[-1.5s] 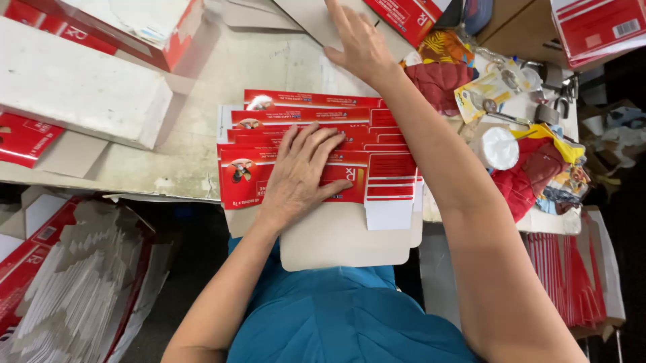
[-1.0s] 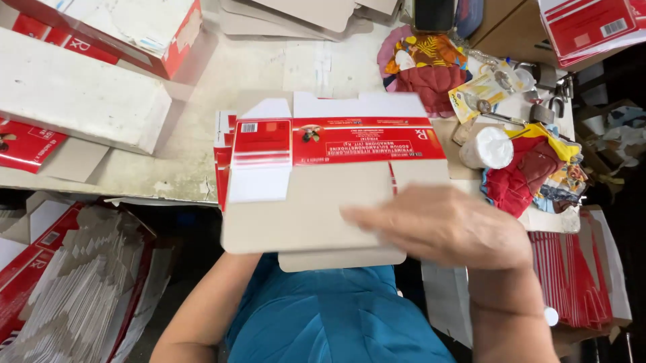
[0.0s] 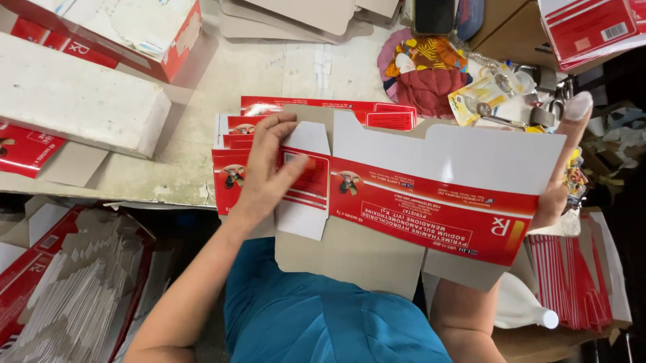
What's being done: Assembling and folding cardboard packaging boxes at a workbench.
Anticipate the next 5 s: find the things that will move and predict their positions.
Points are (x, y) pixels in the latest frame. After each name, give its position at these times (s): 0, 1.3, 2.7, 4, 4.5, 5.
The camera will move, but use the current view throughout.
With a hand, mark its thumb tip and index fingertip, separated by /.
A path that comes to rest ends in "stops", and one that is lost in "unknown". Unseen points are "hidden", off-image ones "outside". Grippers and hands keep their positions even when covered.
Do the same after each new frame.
red and white carton blank: (409, 202) (327, 176) (333, 175) (331, 178) (343, 196) (333, 191)
left hand: (305, 159)/(296, 127) (260, 133)/(242, 92) (318, 186)/(275, 135) (313, 184)/(272, 157) (338, 136)/(356, 89) (356, 195)/(339, 192)
right hand: (499, 162)/(548, 102) (378, 171)/(430, 122) (461, 151)/(456, 132) (374, 149)/(361, 129) (436, 163)/(492, 135) (369, 207)/(365, 135)

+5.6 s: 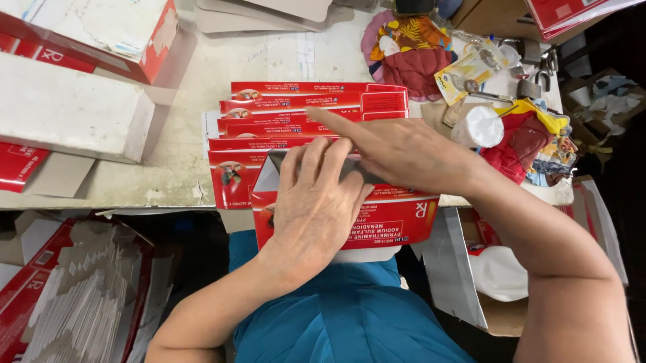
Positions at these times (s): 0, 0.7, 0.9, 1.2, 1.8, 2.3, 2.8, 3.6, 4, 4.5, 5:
red and white carton blank: (345, 207) (312, 194) (312, 188) (314, 188) (313, 183) (313, 183) (313, 183) (313, 183) (313, 183) hidden hidden
red and white carton blank: hidden hidden hidden hidden outside (305, 154) (395, 167) (379, 184) (325, 183) (307, 172) (330, 168)
left hand: (368, 186)/(351, 179) (305, 161)/(283, 132) (331, 170)/(312, 113) (337, 168)/(308, 110) (340, 168)/(307, 108) (311, 155)/(291, 107) (265, 129)/(253, 89) (271, 150)/(278, 128) (243, 153)/(260, 130) (245, 152)/(216, 97) (308, 181)/(256, 131)
right hand: (358, 159)/(316, 107) (372, 131)/(385, 97) (363, 121)/(362, 80) (325, 71)/(343, 7) outside (392, 132)/(411, 62) (527, 136)/(594, 87) (510, 155)/(519, 96) (410, 161)/(436, 101) (370, 147)/(420, 100) (402, 143)/(443, 92)

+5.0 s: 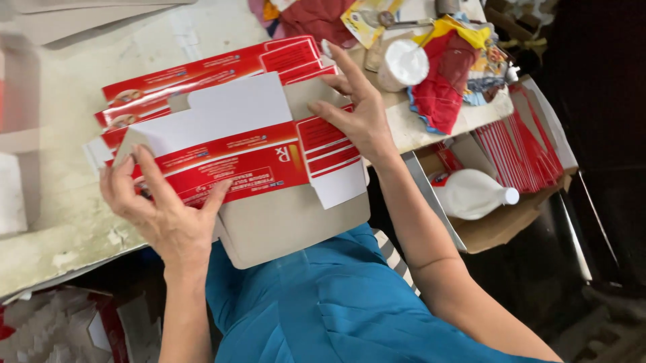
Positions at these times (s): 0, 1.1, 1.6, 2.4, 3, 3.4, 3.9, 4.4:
red and white carton blank: (247, 166) (241, 172) (248, 174) (247, 184) (225, 200) (257, 198) (272, 196) (238, 217)
left hand: (233, 186)/(144, 158) (226, 188)/(151, 161) (225, 185)/(162, 186) (199, 144)/(181, 86) (242, 204)/(225, 210) (276, 184)/(261, 199) (284, 169)/(265, 169) (209, 194)/(195, 196)
right hand: (313, 112)/(334, 44) (359, 81)/(333, 66) (210, 150)/(162, 138) (317, 115)/(361, 64) (283, 176)/(229, 102) (243, 140)/(148, 100) (246, 143)/(174, 70) (294, 113)/(278, 70)

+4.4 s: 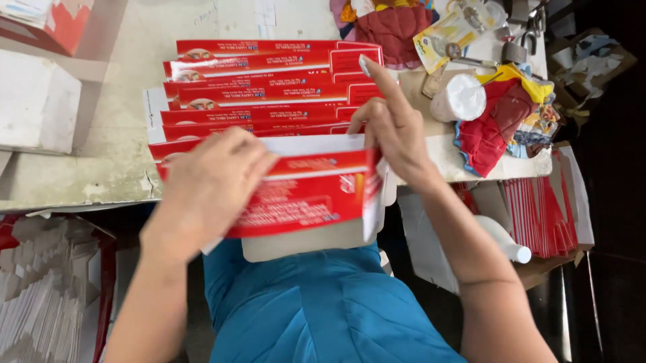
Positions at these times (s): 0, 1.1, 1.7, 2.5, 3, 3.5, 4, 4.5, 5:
red and white carton blank: (288, 194) (291, 172) (294, 174) hidden hidden hidden hidden hidden hidden
stack of folded red cartons: (273, 101) (273, 101) (273, 101) (269, 162) (300, 180) (410, 64) (357, 102) (297, 88) (155, 92)
left hand: (271, 163)/(256, 162) (287, 173)/(282, 142) (291, 172)/(284, 121) (252, 194)/(232, 94) (256, 199)/(256, 132) (276, 143)/(237, 20) (298, 140)/(263, 112) (211, 145)/(177, 64) (164, 146)/outside
right hand: (369, 113)/(368, 68) (361, 159)/(368, 123) (473, 156)/(531, 138) (293, 172)/(270, 66) (328, 190)/(285, 97) (356, 106)/outside (280, 76)/(271, 3) (322, 116)/outside (377, 110)/outside

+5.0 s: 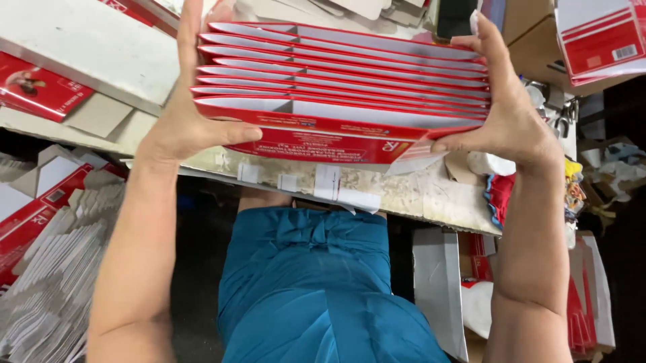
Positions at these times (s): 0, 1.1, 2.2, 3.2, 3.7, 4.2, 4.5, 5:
stack of folded red cartons: (341, 91) outside (359, 108) (360, 123) (358, 103) (357, 103) (355, 100) (349, 89)
round pink-edged patchwork rag: (464, 90) (464, 90) hidden (320, 68) (244, 43) (314, 53) (295, 85) (263, 92)
left hand: (257, 141)/(199, 10) (420, 48)/(402, 35) unknown
right hand: (437, 153)/(486, 19) outside (425, 146)/(466, 35) (423, 147)/(462, 37) (421, 142)/(467, 37) (424, 139)/(470, 31) (421, 138)/(468, 28) (420, 135)/(461, 28)

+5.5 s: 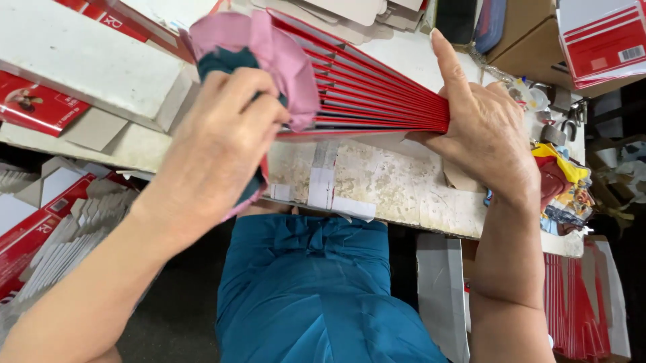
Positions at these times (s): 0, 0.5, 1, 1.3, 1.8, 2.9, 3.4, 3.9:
stack of folded red cartons: (341, 89) (340, 96) (337, 97) (341, 103) (338, 98) (346, 85) (416, 68) (370, 92)
round pink-edged patchwork rag: (252, 91) (272, 82) (196, 91) (265, 84) (245, 71) (182, 144) (265, 147) (265, 147)
left hand: (278, 131)/(279, 115) (307, 84)/(300, 66) (255, 55)/(253, 46) (311, 53)/(313, 47) (269, 30)/(294, 26) (198, 88)/(193, 69) (219, 86)/(230, 69) (293, 166)/(259, 95)
right hand: (406, 134)/(450, 32) (408, 138)/(444, 36) (413, 139)/(443, 36) (413, 141)/(443, 35) (413, 142)/(440, 36) (413, 132)/(453, 29) (483, 132)/(582, 27) (427, 151)/(490, 43)

